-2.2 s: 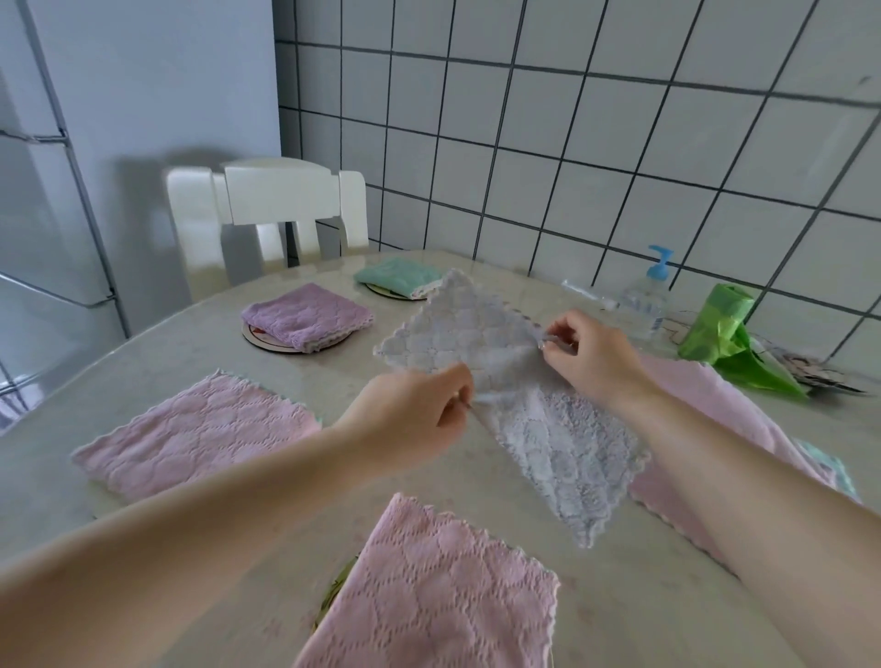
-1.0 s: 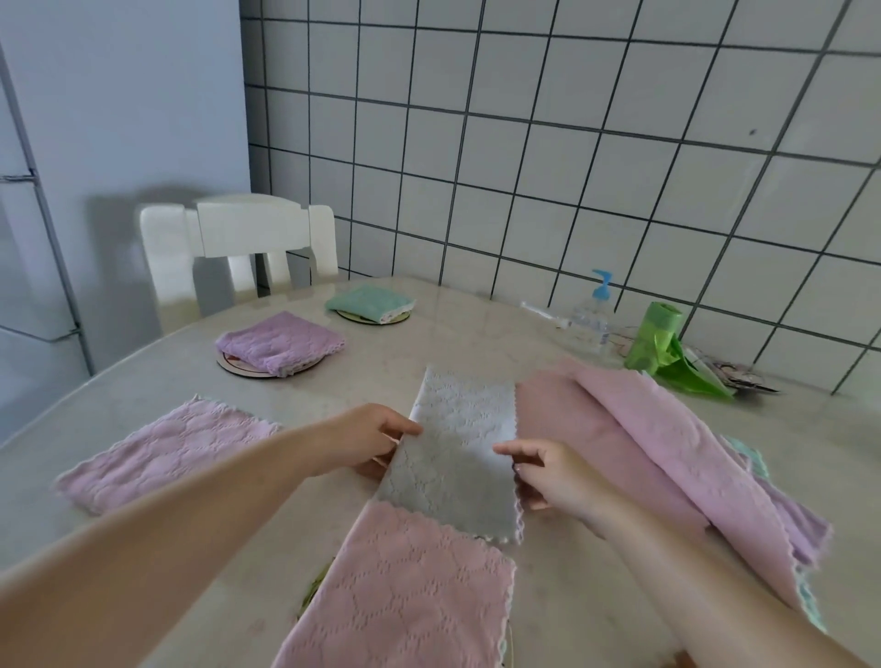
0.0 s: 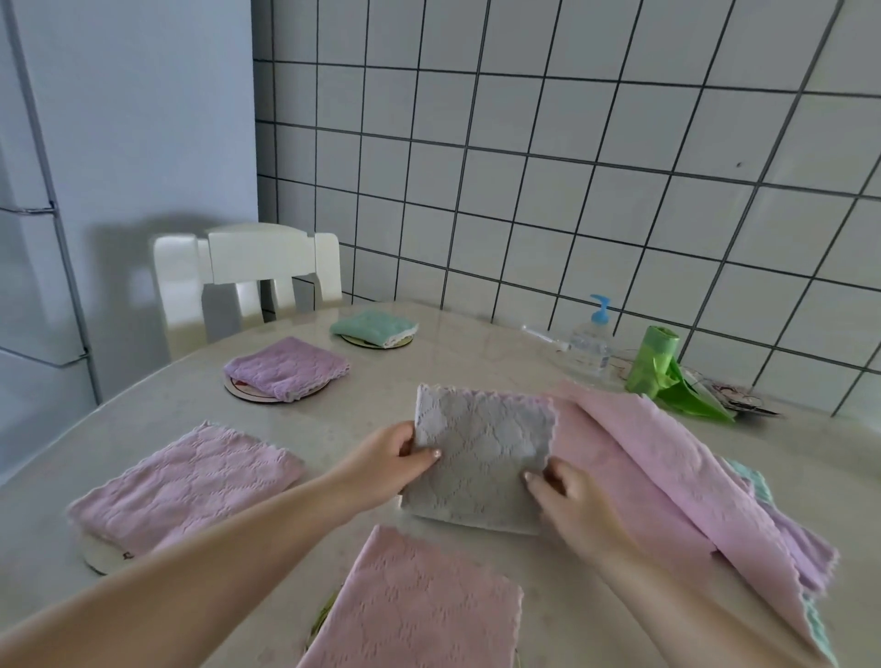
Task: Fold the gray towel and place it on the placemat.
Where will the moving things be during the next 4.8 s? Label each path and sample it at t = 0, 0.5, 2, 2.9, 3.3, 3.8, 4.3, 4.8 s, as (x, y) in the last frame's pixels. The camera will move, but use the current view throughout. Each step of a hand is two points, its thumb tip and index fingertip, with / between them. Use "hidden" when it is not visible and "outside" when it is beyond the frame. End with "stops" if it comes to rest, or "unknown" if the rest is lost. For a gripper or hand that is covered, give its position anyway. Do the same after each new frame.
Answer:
gray towel: (480, 459) (469, 471) (465, 472) outside outside outside outside outside
green towel with pink reverse: (661, 479) (661, 479) (661, 479) (661, 479) (661, 479) (661, 479) (661, 479) (627, 460)
left hand: (439, 448)/(434, 458) (440, 464)/(429, 434) (426, 479)/(432, 445) outside outside outside (686, 643)/(650, 562) (542, 495)/(528, 468)
right hand: (522, 474)/(527, 496) (508, 456)/(531, 475) (496, 476)/(499, 445) outside outside outside outside/(736, 617) (660, 554)/(660, 518)

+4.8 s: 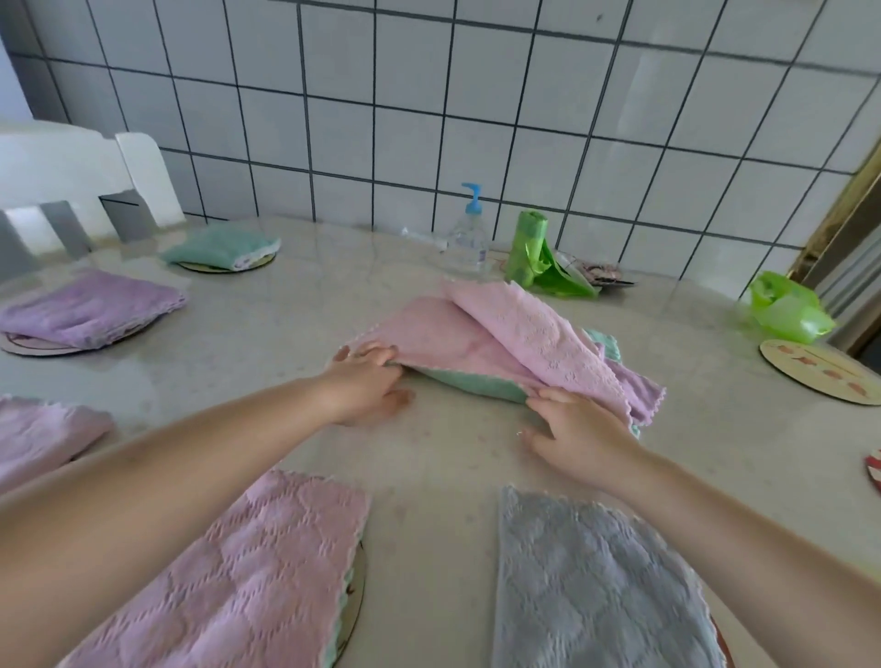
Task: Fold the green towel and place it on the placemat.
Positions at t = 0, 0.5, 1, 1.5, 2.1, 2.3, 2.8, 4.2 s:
green towel with pink reverse: (485, 344) (511, 266) (485, 226) (415, 157) (392, 407) (392, 410) (413, 394) (402, 396)
left hand: (411, 394)/(400, 371) (408, 242)/(416, 216) (369, 94)/(377, 82) (287, 32)/(286, 38) (258, 371)/(230, 384) (266, 368)/(238, 379) (313, 340)/(294, 351) (336, 389)/(334, 352)
right hand: (516, 424)/(520, 392) (610, 256)/(605, 230) (622, 125)/(608, 147) (547, 125)/(555, 91) (500, 389)/(512, 405) (495, 384)/(502, 394) (507, 364)/(513, 379) (464, 397)/(483, 364)

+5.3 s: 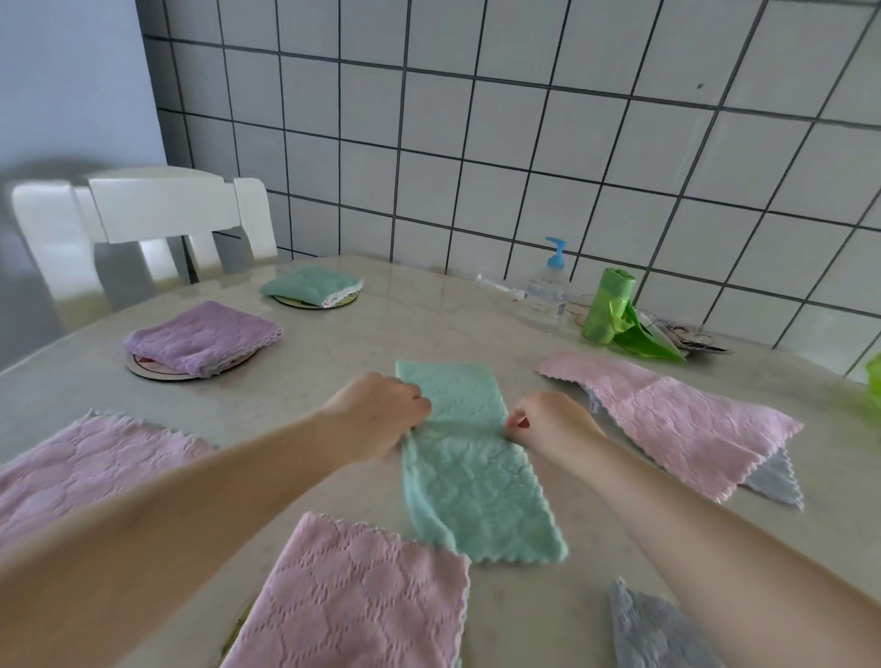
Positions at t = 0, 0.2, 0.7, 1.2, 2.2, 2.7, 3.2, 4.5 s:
green towel with pink reverse: (468, 455) (462, 457) (463, 455) (474, 436) (475, 428) (473, 431) (463, 434) outside
left hand: (398, 417)/(414, 414) (393, 416)/(410, 417) (398, 453)/(406, 461) (412, 438)/(423, 442) (437, 410)/(445, 372) (450, 430)/(425, 386) (425, 418)/(429, 391) outside
right hand: (503, 430)/(503, 433) (520, 436)/(504, 431) (522, 474)/(505, 470) (536, 459)/(530, 464) (517, 407)/(519, 384) (515, 436)/(524, 416) (490, 423)/(513, 429) outside

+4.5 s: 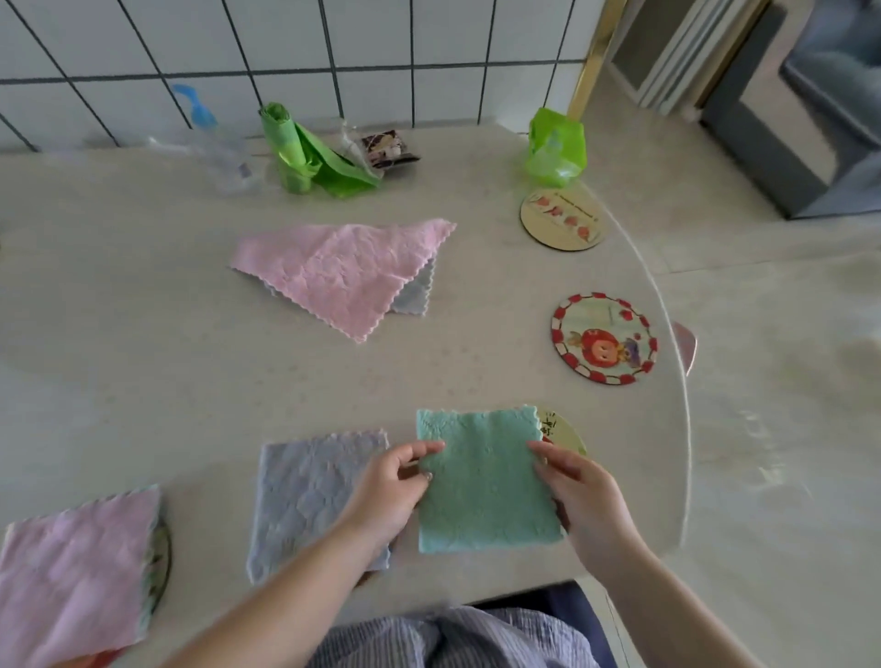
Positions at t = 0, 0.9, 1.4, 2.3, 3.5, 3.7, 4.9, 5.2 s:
green towel with pink reverse: (485, 478) (524, 468) (513, 449) (513, 449) (513, 449) (513, 449) (513, 449) hidden
green towel with pink reverse: (344, 271) (344, 271) (344, 271) (340, 261) (277, 161) (193, 185) (82, 394) (91, 381)
left hand: (425, 475)/(447, 447) (519, 496)/(498, 449) (452, 435)/(446, 389) (322, 349)/(316, 323) outside/(20, 68) outside outside outside
right hand: (535, 465)/(528, 449) (563, 484)/(542, 444) (521, 440)/(506, 430) (351, 338)/(351, 315) (386, 55)/outside (278, 84)/(235, 14) (223, 398)/(201, 383) (187, 326)/(185, 331)

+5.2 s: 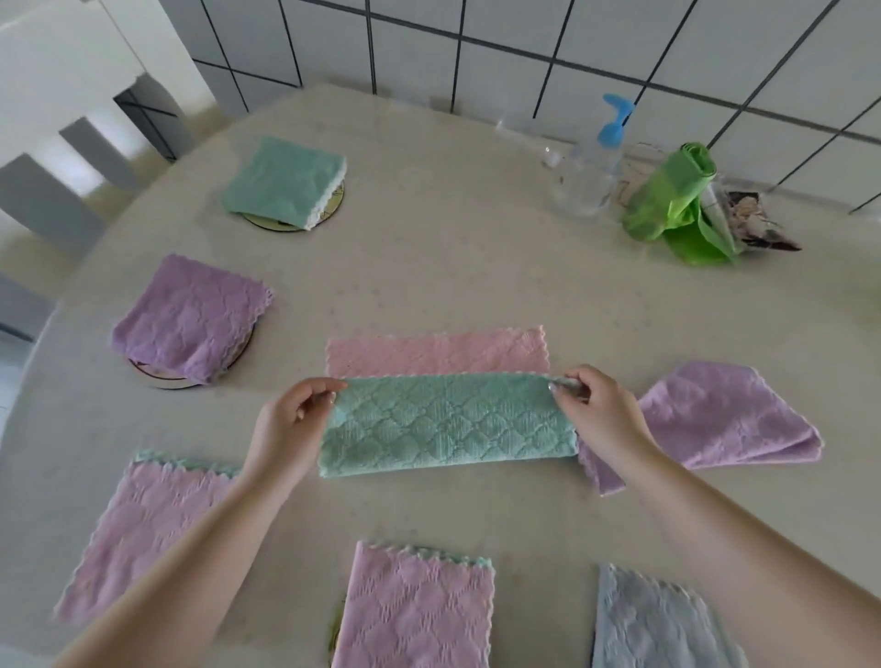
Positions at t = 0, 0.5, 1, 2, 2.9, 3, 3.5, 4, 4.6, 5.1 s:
green towel with pink reverse: (445, 409) (443, 377) (442, 373) (442, 376) (427, 374) (426, 377) (426, 378) (428, 381) (440, 417) (444, 413)
left hand: (330, 395)/(348, 386) (342, 366)/(348, 339) (344, 356)/(343, 329) (356, 426)/(361, 404) (392, 429)/(401, 424) (376, 409)/(385, 406) (372, 418)/(383, 410) (379, 438)/(389, 430) (375, 468)/(380, 469) (381, 433)/(386, 426)
right hand: (552, 388)/(554, 396) (537, 340)/(543, 354) (529, 326)/(539, 331) (540, 433)/(525, 409) (462, 340)/(451, 344) (468, 352)/(458, 355) (489, 421)/(471, 401) (495, 427)/(482, 412) (506, 473)/(501, 479) (498, 435)/(492, 442)

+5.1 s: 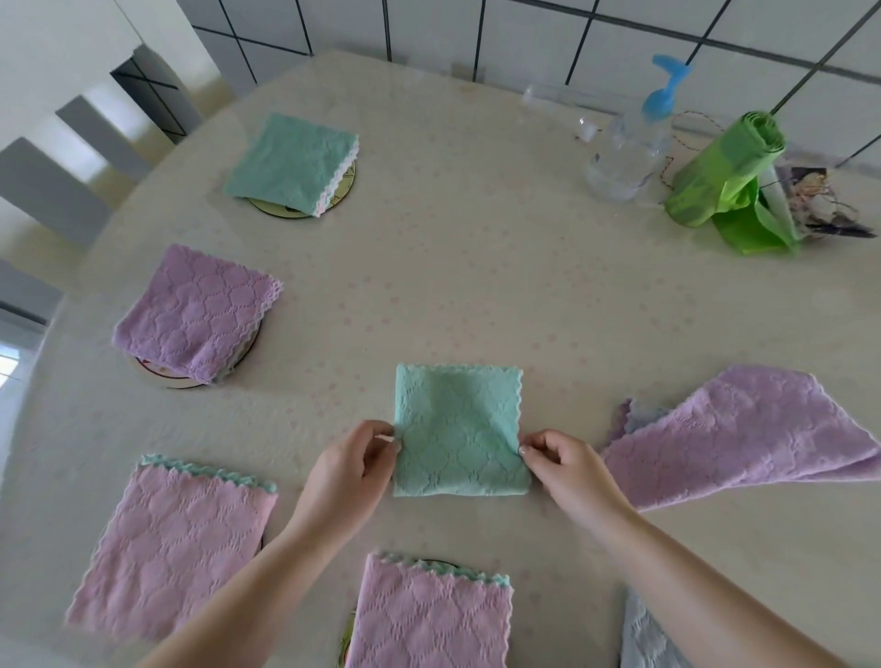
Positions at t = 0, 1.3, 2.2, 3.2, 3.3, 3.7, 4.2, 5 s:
green towel with pink reverse: (460, 431) (461, 426) (452, 442) outside outside outside outside outside
left hand: (393, 441)/(399, 432) (450, 451)/(440, 402) (405, 431)/(392, 406) outside outside outside outside outside
right hand: (519, 445)/(512, 452) (472, 441)/(474, 390) (501, 443)/(517, 422) outside outside outside outside outside

